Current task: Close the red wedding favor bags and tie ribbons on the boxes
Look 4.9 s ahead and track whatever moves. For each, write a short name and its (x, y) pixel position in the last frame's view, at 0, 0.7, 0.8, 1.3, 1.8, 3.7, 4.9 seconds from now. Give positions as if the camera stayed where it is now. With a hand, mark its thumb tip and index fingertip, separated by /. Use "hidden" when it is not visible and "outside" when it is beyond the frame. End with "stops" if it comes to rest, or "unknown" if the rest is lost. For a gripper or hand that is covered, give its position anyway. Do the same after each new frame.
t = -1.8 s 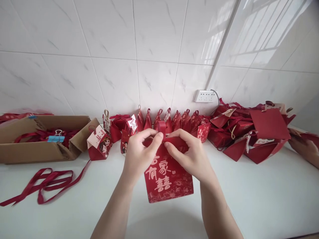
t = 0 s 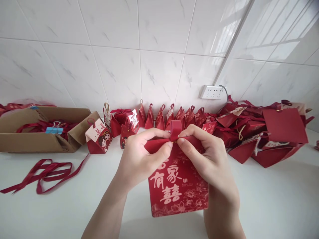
left hand: (167, 143)/(171, 138) (167, 143)/(170, 140) (167, 143)/(171, 140) (168, 143)/(170, 140) (176, 137)/(172, 141) outside outside
right hand: (180, 139)/(180, 145) (179, 141)/(179, 147) (179, 141)/(179, 147) (179, 141)/(179, 147) (193, 157)/(186, 144) unknown

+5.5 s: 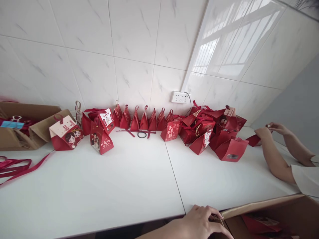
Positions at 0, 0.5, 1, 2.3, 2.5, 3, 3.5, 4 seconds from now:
red favor bag with cartoon bride and groom: (101, 139) (101, 139) (103, 142) (131, 166) (132, 172) (126, 155) (126, 159) (127, 158)
left hand: outside (177, 210)/(184, 199) (135, 170)/(140, 167) (108, 124)/(120, 130) (113, 136)/(117, 138) (112, 127)/(112, 129) (113, 121)/(114, 126) (110, 120)/(112, 125)

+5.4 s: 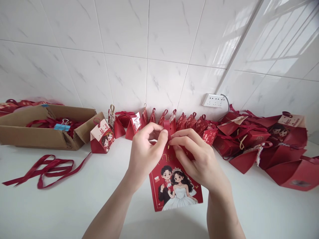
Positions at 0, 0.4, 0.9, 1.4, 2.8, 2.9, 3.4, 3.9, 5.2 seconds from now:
red favor bag with cartoon bride and groom: (175, 177) (175, 173) (175, 178) (176, 179) (180, 179) (181, 178) (177, 170) (176, 172) (180, 175)
left hand: (165, 131)/(165, 138) (166, 130)/(165, 138) (167, 131)/(166, 137) (166, 132)/(166, 139) (171, 136)/(169, 141) (171, 137)/(169, 142) (166, 134)/(165, 139) (167, 135)/(165, 142) (180, 149)/(180, 157)
right hand: (178, 146)/(170, 146) (177, 144)/(172, 145) (178, 145)/(172, 146) (178, 146)/(172, 147) (180, 147)/(178, 150) (181, 147)/(180, 151) (179, 148)/(179, 153) (178, 146)/(175, 149) (185, 160)/(183, 156)

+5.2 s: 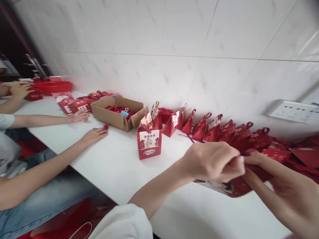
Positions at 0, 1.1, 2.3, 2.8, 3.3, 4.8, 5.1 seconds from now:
red favor bag with cartoon bride and groom: (229, 183) (223, 178) (232, 169) (234, 190) (231, 183) (243, 196) (244, 194)
left hand: (236, 157)/(234, 166) (224, 139)/(220, 146) (228, 142)/(229, 149) (231, 142)/(227, 149) (230, 151)/(228, 144) (239, 152)/(237, 151) (243, 150)/(234, 151)
right hand: (239, 170)/(236, 166) (233, 156)/(224, 151) (235, 154)/(244, 148) (236, 158)/(227, 156) (244, 152)/(236, 152) (249, 158)/(244, 158) (253, 159)/(251, 152)

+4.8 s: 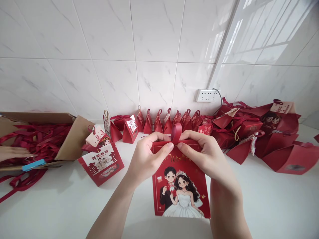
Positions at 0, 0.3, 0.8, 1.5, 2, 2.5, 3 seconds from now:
red favor bag with cartoon bride and groom: (179, 181) (178, 179) (182, 173) (176, 174) (178, 175) (178, 183) (196, 225)
left hand: (172, 143)/(172, 142) (173, 141)/(169, 143) (176, 143)/(170, 148) (172, 143)/(168, 150) (171, 145)/(167, 155) (176, 141)/(174, 150) (199, 161)/(191, 177)
right hand: (178, 145)/(176, 146) (180, 146)/(177, 140) (180, 149)/(174, 143) (177, 152)/(172, 145) (179, 153)/(176, 152) (179, 148)/(176, 146) (227, 204)/(214, 173)

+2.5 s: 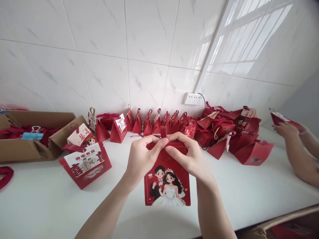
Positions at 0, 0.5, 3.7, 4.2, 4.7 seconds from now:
red favor bag with cartoon bride and groom: (167, 177) (182, 211) hidden hidden hidden
red favor bag with white illustrated flap and window: (87, 165) (87, 165) (87, 165) (89, 166) (94, 163)
left hand: (166, 139)/(163, 148) (185, 155)/(178, 170) unknown
right hand: (169, 146)/(165, 144) (206, 189)/(197, 166) unknown

